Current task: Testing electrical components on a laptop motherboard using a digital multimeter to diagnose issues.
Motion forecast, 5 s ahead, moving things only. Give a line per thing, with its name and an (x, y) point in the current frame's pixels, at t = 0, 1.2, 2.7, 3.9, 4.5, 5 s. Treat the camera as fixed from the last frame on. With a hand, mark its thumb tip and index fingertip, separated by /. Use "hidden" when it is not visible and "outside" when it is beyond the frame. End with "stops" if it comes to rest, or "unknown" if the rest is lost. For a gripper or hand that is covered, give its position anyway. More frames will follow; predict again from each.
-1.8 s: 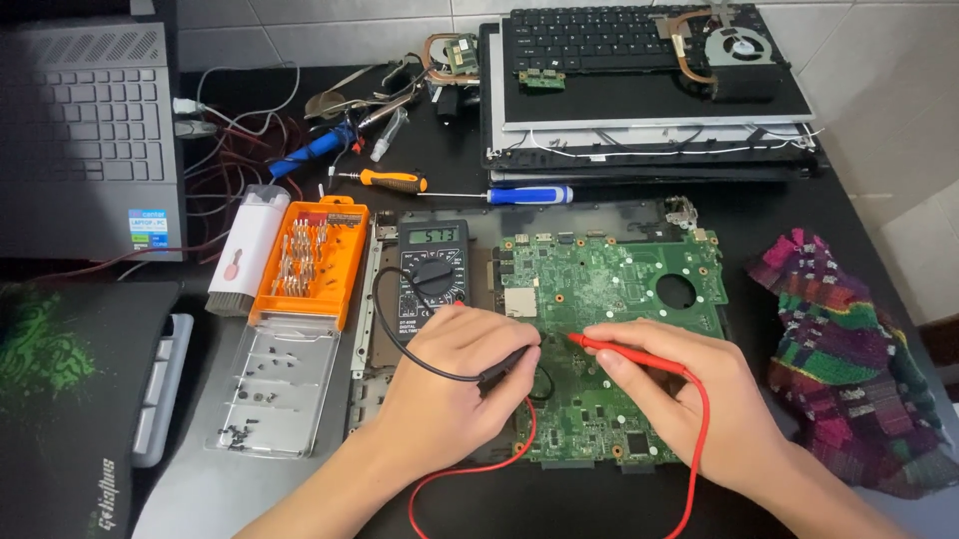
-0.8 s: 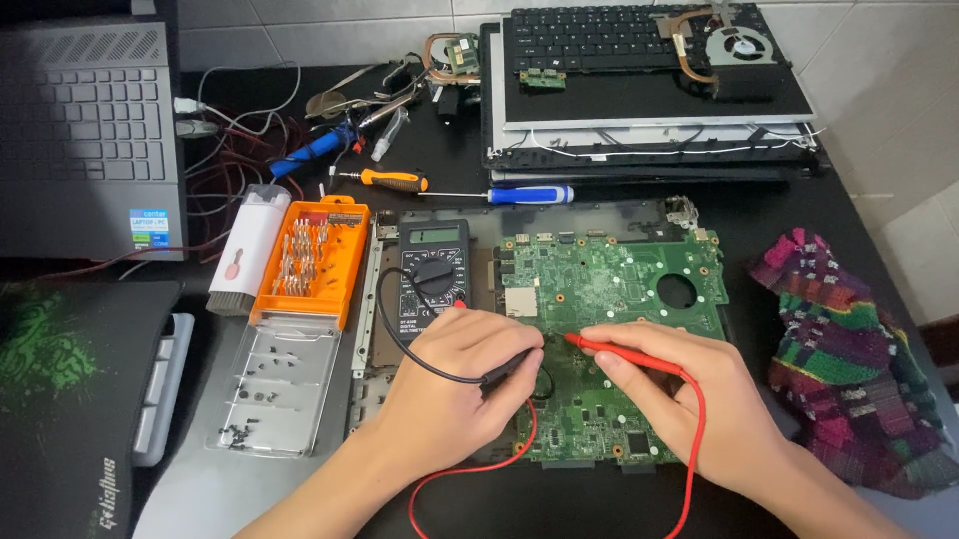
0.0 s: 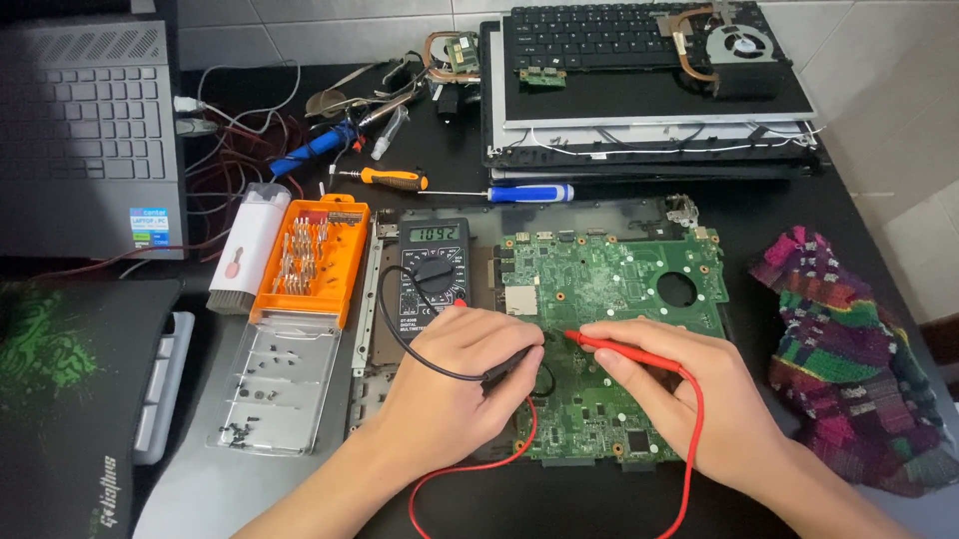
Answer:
black multimeter probe: (508, 362) (508, 362) (510, 362) (491, 347) (504, 357) (503, 357)
left hand: (535, 350)/(539, 352) (536, 352)/(539, 351) (537, 351)/(540, 351) (517, 333)/(523, 335) (528, 345)/(532, 349) (529, 348)/(532, 349)

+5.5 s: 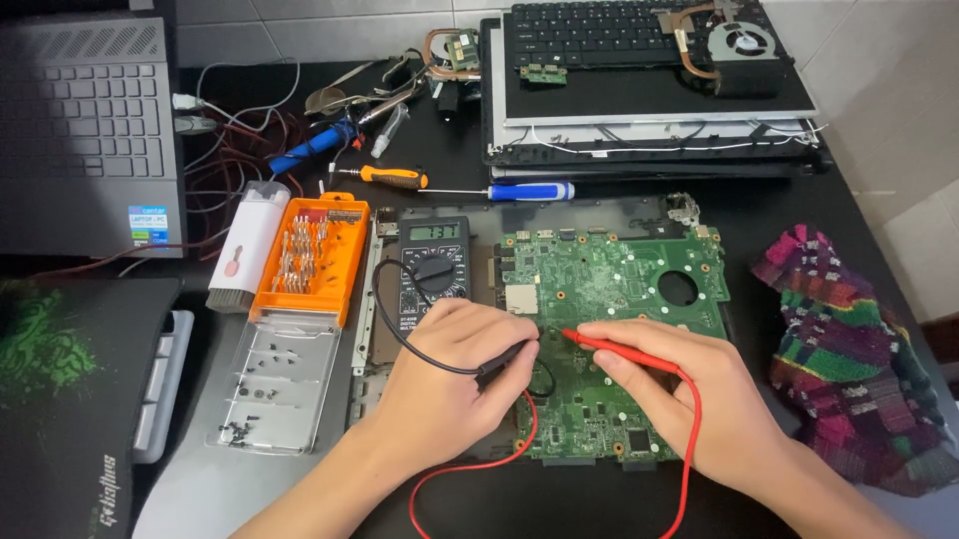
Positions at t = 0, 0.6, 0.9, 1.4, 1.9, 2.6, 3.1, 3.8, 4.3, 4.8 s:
red multimeter probe: (620, 352) (621, 352) (621, 352) (619, 354) (619, 353) (620, 354) (620, 354) (624, 355) (626, 364) (604, 371)
black multimeter probe: (503, 356) (505, 359) (505, 360) (503, 358) (503, 358) (505, 357) (504, 357) (496, 356) (485, 349) (480, 341)
left hand: (530, 346)/(534, 348) (532, 348)/(536, 350) (533, 349)/(536, 351) (530, 345)/(531, 351) (531, 347)/(532, 352) (531, 349)/(534, 351) (531, 348)/(535, 350) (525, 345)/(519, 372) (511, 328)/(506, 362) (502, 322)/(505, 347)
right hand: (604, 364)/(580, 330) (603, 367)/(578, 332) (602, 365)/(580, 334) (602, 366)/(578, 335) (600, 368)/(576, 335) (604, 367)/(579, 336) (602, 368)/(579, 334) (603, 365)/(581, 337) (603, 371)/(582, 349) (592, 386)/(560, 350)

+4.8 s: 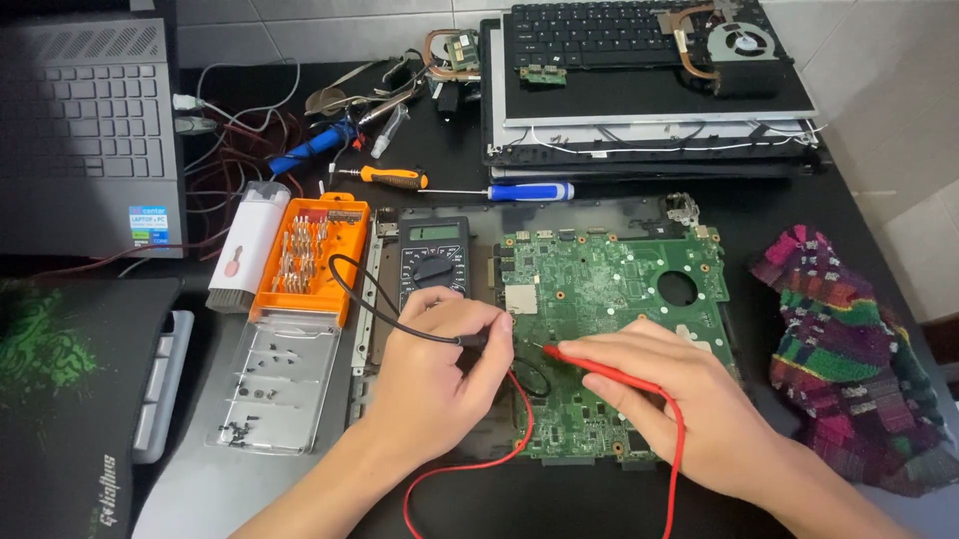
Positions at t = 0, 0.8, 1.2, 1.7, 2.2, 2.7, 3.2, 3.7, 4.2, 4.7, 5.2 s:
red multimeter probe: (604, 370) (601, 368) (601, 369) (600, 369) (600, 369) (601, 369) (600, 369) (601, 370) (602, 371) (639, 387) (625, 393)
black multimeter probe: (479, 340) (482, 342) (482, 344) (483, 344) (484, 345) (484, 344) (482, 342) (484, 343) (485, 345) (505, 389) (507, 387)
left hand: (501, 321)/(505, 346) (505, 324)/(507, 344) (505, 325)/(505, 351) (506, 325)/(509, 348) (508, 326)/(508, 349) (508, 325)/(510, 345) (506, 323)/(509, 347) (507, 324)/(509, 348) (508, 325)/(508, 349) (542, 377)/(532, 409) (541, 376)/(530, 405)
right hand: (591, 385)/(559, 349) (592, 383)/(559, 346) (591, 384)/(559, 346) (592, 385)/(559, 347) (591, 384)/(559, 347) (591, 384)/(559, 347) (591, 384)/(559, 346) (589, 385)/(557, 347) (591, 385)/(558, 347) (617, 382)/(596, 381) (601, 390)/(585, 394)

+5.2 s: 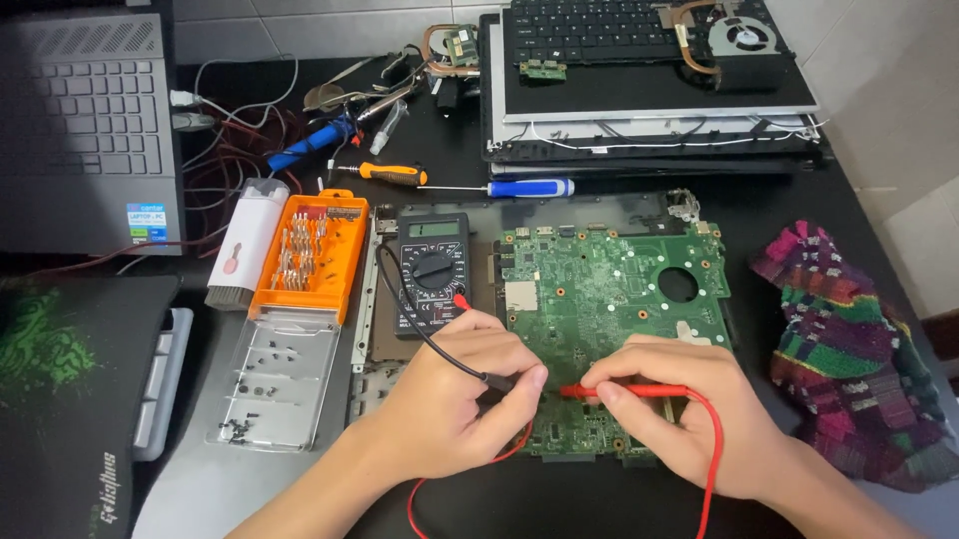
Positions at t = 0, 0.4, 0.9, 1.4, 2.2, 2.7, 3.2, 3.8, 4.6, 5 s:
red multimeter probe: (625, 391) (625, 395) (633, 365) (638, 355) (623, 393) stops
right hand: (601, 387)/(585, 392) (603, 390)/(584, 396) (651, 378)/(588, 372) (629, 396)/(609, 388) (603, 386)/(582, 399) stops

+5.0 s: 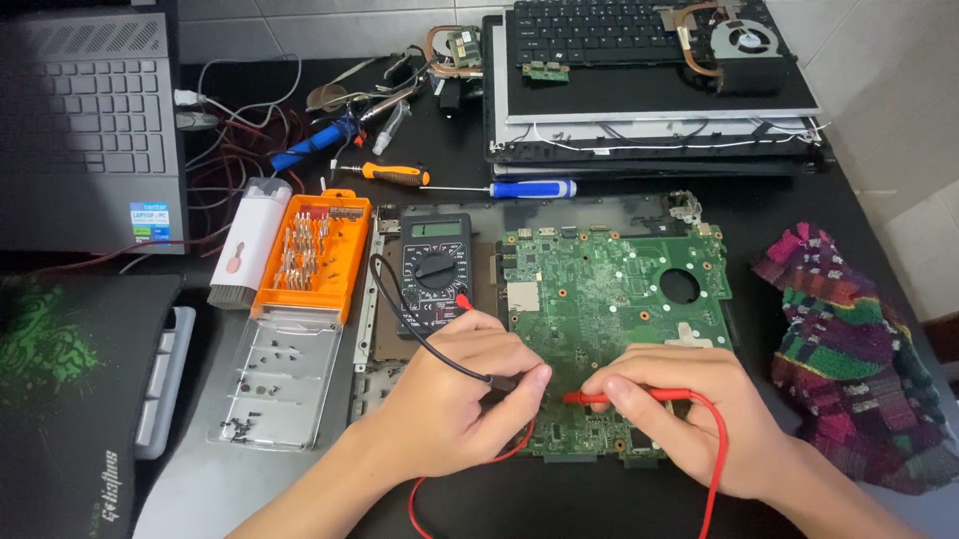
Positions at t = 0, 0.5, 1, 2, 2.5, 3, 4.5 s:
red multimeter probe: (628, 397) (626, 393) (652, 384) (672, 445) stops
black multimeter probe: (511, 386) (511, 387) (513, 392) (525, 424) stops
left hand: (545, 371)/(533, 397) (546, 375)/(534, 400) (548, 379)/(534, 405) (576, 430)/(564, 439) stops
right hand: (609, 383)/(587, 400) (610, 377)/(592, 393) (602, 388)/(614, 389) (614, 446)/(641, 447) stops

